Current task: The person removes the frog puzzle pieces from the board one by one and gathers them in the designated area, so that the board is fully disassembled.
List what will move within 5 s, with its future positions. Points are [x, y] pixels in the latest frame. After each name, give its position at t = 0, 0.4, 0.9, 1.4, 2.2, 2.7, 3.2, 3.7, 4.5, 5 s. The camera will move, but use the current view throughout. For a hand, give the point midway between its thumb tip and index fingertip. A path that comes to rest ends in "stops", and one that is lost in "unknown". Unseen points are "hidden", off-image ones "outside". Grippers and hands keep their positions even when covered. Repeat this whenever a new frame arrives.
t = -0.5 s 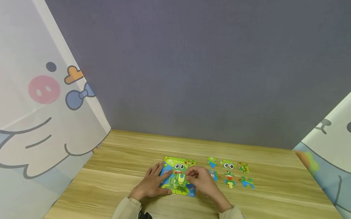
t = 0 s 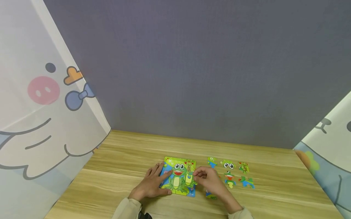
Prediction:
green and yellow frog belly puzzle piece: [188, 179] [195, 181] [204, 182] [215, 184] [232, 193] [232, 196] stops
right hand: [193, 182] [200, 182] [211, 183] [221, 185] [240, 196] [239, 199] [240, 198] [232, 187] [196, 180] [187, 185]

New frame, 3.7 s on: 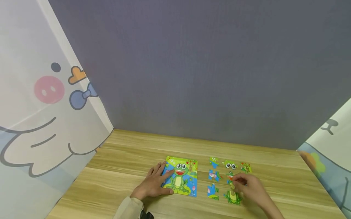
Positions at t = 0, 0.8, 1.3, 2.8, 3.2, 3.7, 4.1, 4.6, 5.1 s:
blue corner puzzle piece with pink lotus bud: [192, 190] [192, 190] [192, 190] [189, 184] [189, 184] [198, 183] [210, 183] [226, 185] [241, 188]
right hand: [234, 187] [197, 180] [188, 185] [190, 184] [192, 183] [201, 180] [212, 180] [229, 181] [246, 186]

